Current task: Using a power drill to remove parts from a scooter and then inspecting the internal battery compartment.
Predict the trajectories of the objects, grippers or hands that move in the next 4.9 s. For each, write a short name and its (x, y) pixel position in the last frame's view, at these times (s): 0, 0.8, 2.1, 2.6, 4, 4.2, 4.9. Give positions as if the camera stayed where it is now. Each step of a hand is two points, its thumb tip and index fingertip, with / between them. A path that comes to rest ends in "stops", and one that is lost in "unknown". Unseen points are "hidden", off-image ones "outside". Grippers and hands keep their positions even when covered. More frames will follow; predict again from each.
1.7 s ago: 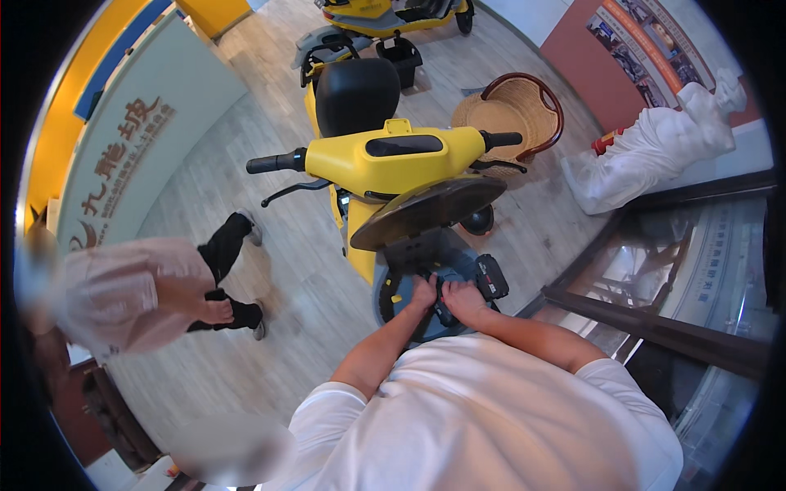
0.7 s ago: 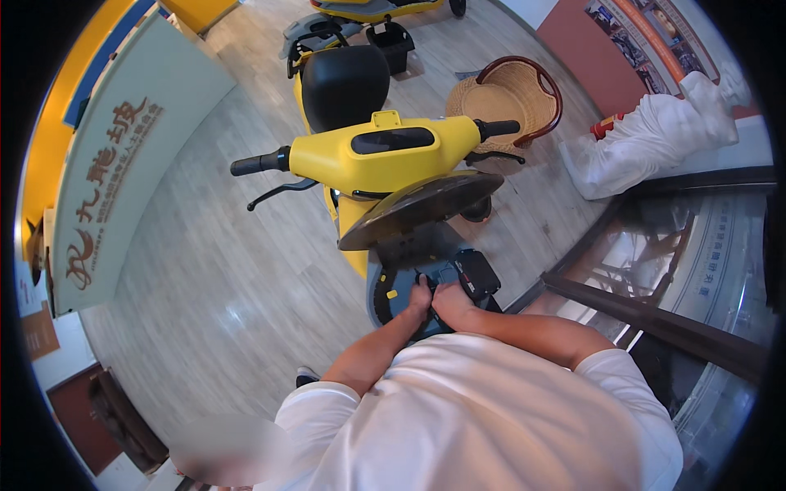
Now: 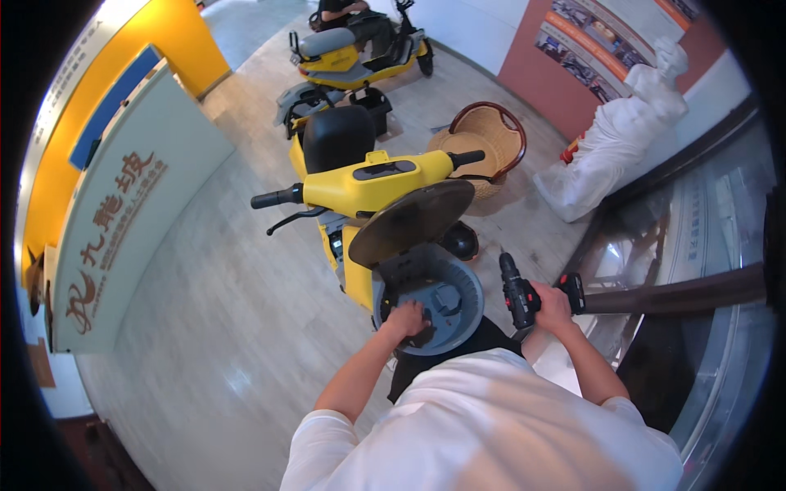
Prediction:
black cordless power drill: (528, 298) (558, 286) (500, 154) (473, 152) stops
orange safety helmet: (459, 242) (459, 242) (459, 242) (459, 242) (527, 226) (515, 222) (467, 328)
left hand: (426, 320)/(417, 302) (415, 359)/(413, 356) (463, 282)/(458, 284) (545, 313)/(543, 317) (527, 243)/(528, 238) (530, 241)/(529, 230) unknown
right hand: (536, 307)/(529, 286) (553, 298)/(545, 284) (504, 179)/(498, 166) (474, 173)/(468, 163) (521, 177)/(506, 175) (519, 167)/(504, 166) (509, 238)/(503, 258)

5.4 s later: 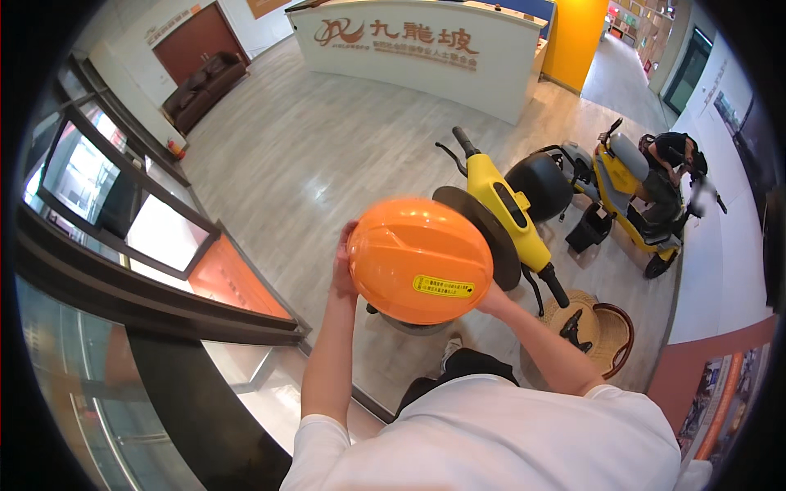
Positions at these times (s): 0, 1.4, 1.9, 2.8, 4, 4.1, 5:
orange safety helmet: (420, 260) (420, 288) (417, 293) (416, 293) hidden hidden hidden
dark scooter basket lid: (483, 230) (483, 230) (483, 230) (470, 232) (411, 278) (408, 279) hidden
left hand: (339, 254)/(356, 223) (402, 245)/(408, 239) (388, 258)/(394, 249) (386, 259)/(391, 249) (385, 261)/(378, 240) (378, 251)/(363, 242) (363, 278)/(348, 267)
right hand: (452, 297)/(447, 276) (416, 304)/(428, 274) (413, 309)/(422, 281) (493, 265)/(512, 250) (492, 416)/(503, 407) (504, 408)/(511, 404) (560, 353)/(568, 344)

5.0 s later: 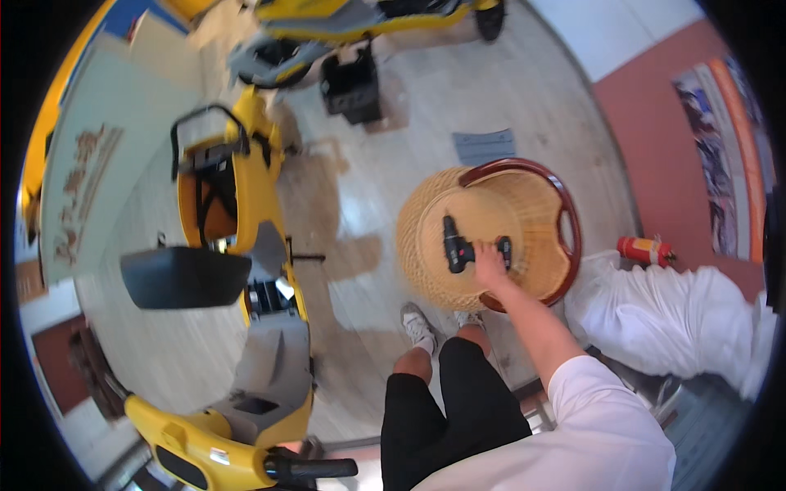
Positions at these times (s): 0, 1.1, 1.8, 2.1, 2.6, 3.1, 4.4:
black cordless power drill: (467, 250) (492, 240) (390, 107) (399, 107) (452, 140) (438, 155) (398, 174)
gray ribbed cover panel: (484, 146) (484, 146) (484, 146) (484, 146) (484, 146) (484, 146) (489, 167)
left hand: (254, 489)/outside (266, 467)/(253, 482) (286, 446)/(289, 456) (334, 397)/(349, 395) (321, 309)/(327, 311) (326, 291)/(322, 289) (358, 297)/(355, 292)
right hand: (478, 269)/(477, 248) (513, 268)/(503, 249) (404, 119)/(391, 110) (407, 107)/(397, 105) (454, 149)/(451, 141) (429, 162)/(430, 148) (506, 176)/(523, 182)

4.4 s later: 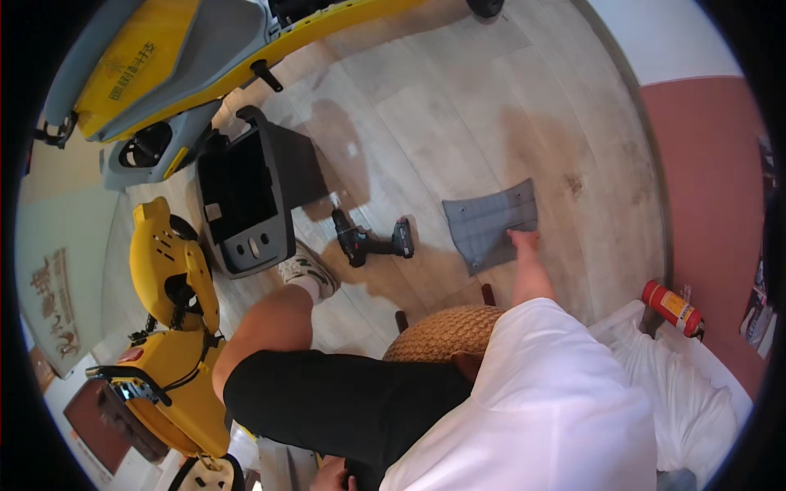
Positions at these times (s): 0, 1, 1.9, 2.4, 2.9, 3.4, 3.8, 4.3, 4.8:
gray ribbed cover panel: (490, 225) (235, 354) (351, 379) stops
left hand: (348, 472)/(344, 464) (287, 482)/(274, 483) (344, 440)/(331, 427) (326, 441)/(318, 433) (329, 442)/(319, 431) unknown
right hand: (512, 231)/(534, 233) (291, 292)/(159, 263) (349, 320)/(332, 311) (258, 342)/(262, 343) (261, 346)/(266, 355) (269, 372)/(272, 374) (291, 401)/(281, 404) (303, 400)/(292, 404) (274, 386)/(270, 383)

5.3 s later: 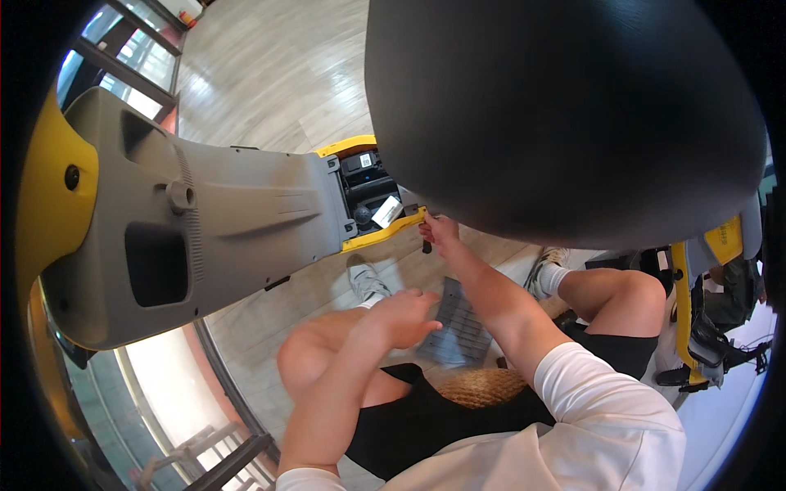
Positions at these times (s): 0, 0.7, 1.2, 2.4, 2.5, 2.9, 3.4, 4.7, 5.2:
black scooter seat: (559, 117) (559, 117) (486, 39) (566, 103) (568, 105) (562, 130) stops
left hand: (433, 326)/(432, 298) (440, 315)/(433, 289) (408, 312)/(401, 286) (421, 308)/(414, 281) (422, 310)/(415, 282) (434, 335)/(430, 308) (431, 336)/(429, 304) (455, 339)/(455, 310) (451, 339)/(452, 309)
right hand: (424, 214)/(419, 220) (562, 286)/(560, 269) (623, 161)/(622, 109) (661, 175)/(650, 165) (669, 178)/(663, 171) (438, 300)/(442, 285) (416, 230)/(418, 222) (408, 227)/(403, 236) (382, 242)/(391, 245)

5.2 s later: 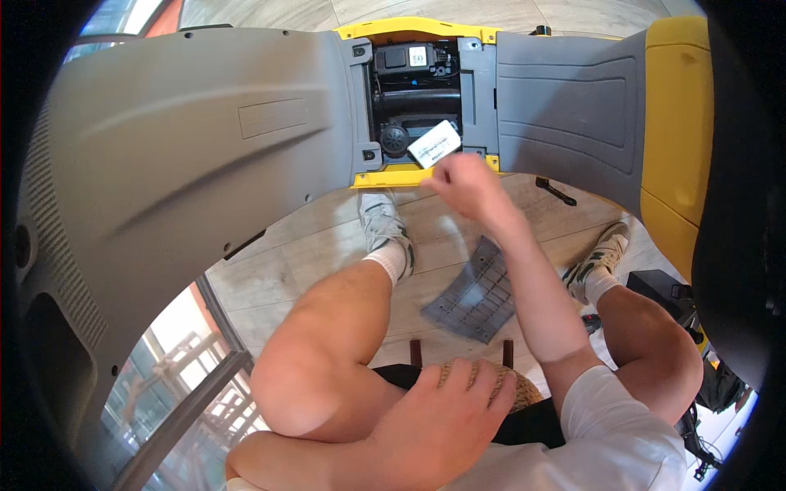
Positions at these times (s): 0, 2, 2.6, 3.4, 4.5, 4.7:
left hand: (492, 431)/(510, 387) (372, 237)/(377, 221) (380, 283)/(374, 249) unknown
right hand: (423, 184)/(435, 189) (580, 401)/(594, 366) (577, 439)/(589, 404) (572, 433)/(583, 406) (577, 444)/(585, 418) (577, 443)/(585, 417)

